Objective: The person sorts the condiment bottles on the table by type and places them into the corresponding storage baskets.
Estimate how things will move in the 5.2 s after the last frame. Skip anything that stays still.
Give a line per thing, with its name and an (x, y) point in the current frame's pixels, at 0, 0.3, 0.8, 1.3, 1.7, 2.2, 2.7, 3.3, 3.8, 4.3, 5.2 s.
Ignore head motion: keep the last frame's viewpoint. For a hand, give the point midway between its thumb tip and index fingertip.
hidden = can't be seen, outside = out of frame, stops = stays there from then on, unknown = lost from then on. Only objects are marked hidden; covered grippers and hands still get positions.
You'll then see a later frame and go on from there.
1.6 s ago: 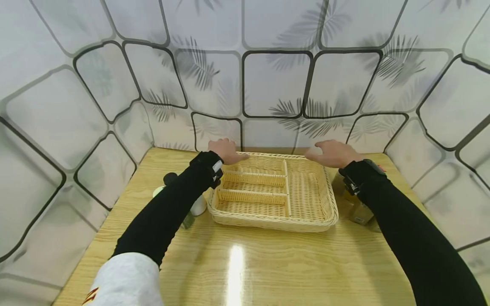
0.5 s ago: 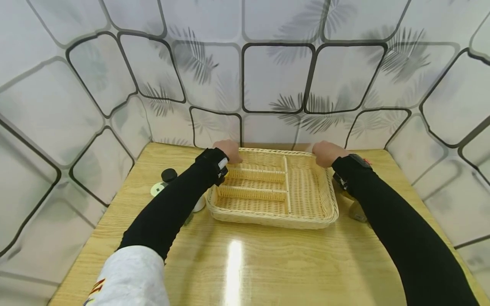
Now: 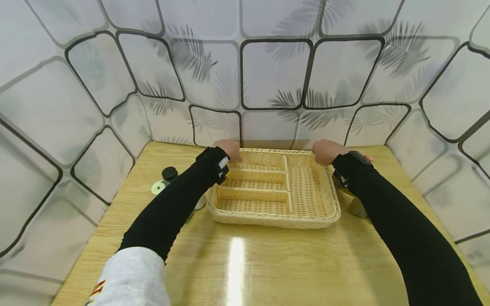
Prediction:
wicker basket with dividers: (275, 189) (275, 192) (276, 196) (276, 200) stops
left hand: (237, 160) (237, 161) (238, 164) (238, 169) (237, 170) (237, 172) (236, 174) (240, 175) (237, 178) (236, 177) (229, 183)
right hand: (317, 158) (316, 161) (316, 162) (318, 165) (320, 166) (321, 168) (321, 168) (317, 170) (317, 165) (320, 171) (332, 186)

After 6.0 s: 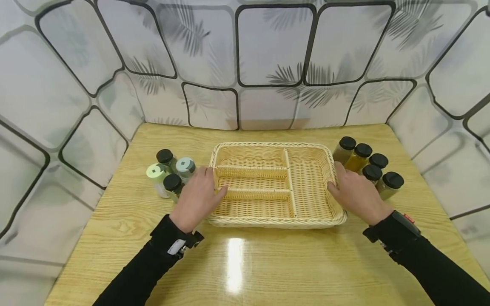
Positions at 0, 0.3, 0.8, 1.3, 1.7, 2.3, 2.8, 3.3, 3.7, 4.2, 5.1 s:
black-lidded jar of brown spice: (367, 178) (367, 178) (367, 178) (367, 178) (367, 178) (367, 178) (367, 178) (367, 178) (353, 175) (354, 175) (350, 168)
right hand: (332, 172) (331, 173) (330, 173) (331, 173) (330, 173) (330, 173) (338, 168) (360, 167) (362, 171) (363, 174) (360, 164)

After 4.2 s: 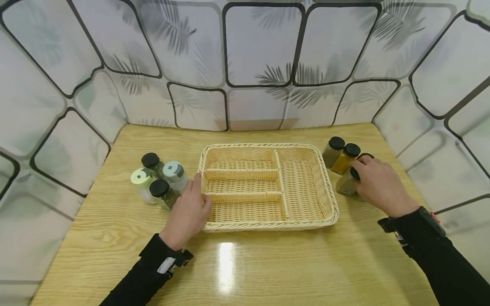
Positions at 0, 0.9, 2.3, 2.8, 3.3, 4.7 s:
black-lidded jar of brown spice: (349, 180) (348, 174) (284, 148) (258, 149) (231, 155) (217, 157)
right hand: (353, 174) (349, 164) (283, 142) (253, 145) (229, 152) (214, 154)

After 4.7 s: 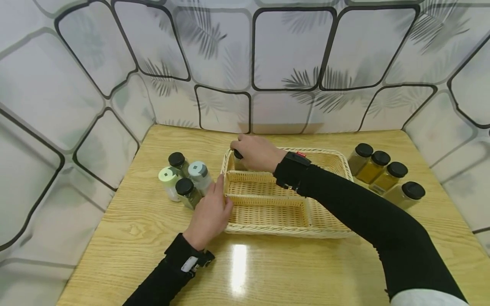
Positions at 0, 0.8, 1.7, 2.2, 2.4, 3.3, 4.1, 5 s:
right hand: (237, 156) (238, 153) (285, 149) (311, 152) (324, 153) (369, 160) (393, 173) (403, 187)

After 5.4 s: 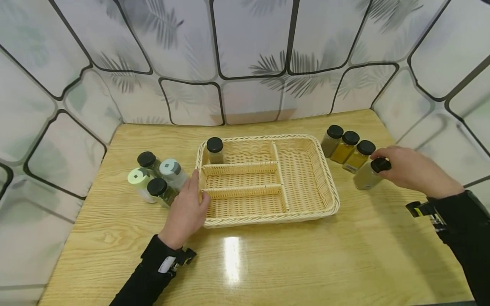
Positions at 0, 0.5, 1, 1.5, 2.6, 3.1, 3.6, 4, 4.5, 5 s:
black-lidded jar of beige spice: (371, 173) (371, 174) (370, 174) (369, 174) (332, 144) (293, 137) (264, 139) (251, 145) (245, 149) (241, 151)
right hand: (374, 167) (374, 168) (373, 168) (371, 167) (332, 138) (292, 132) (262, 135) (248, 141) (242, 146) (239, 149)

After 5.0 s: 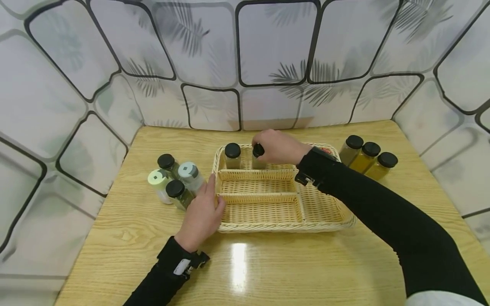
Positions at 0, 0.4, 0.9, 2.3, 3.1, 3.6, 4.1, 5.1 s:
right hand: (255, 154) (255, 156) (254, 157) (277, 150) (312, 141) (331, 136) (345, 135) (347, 138)

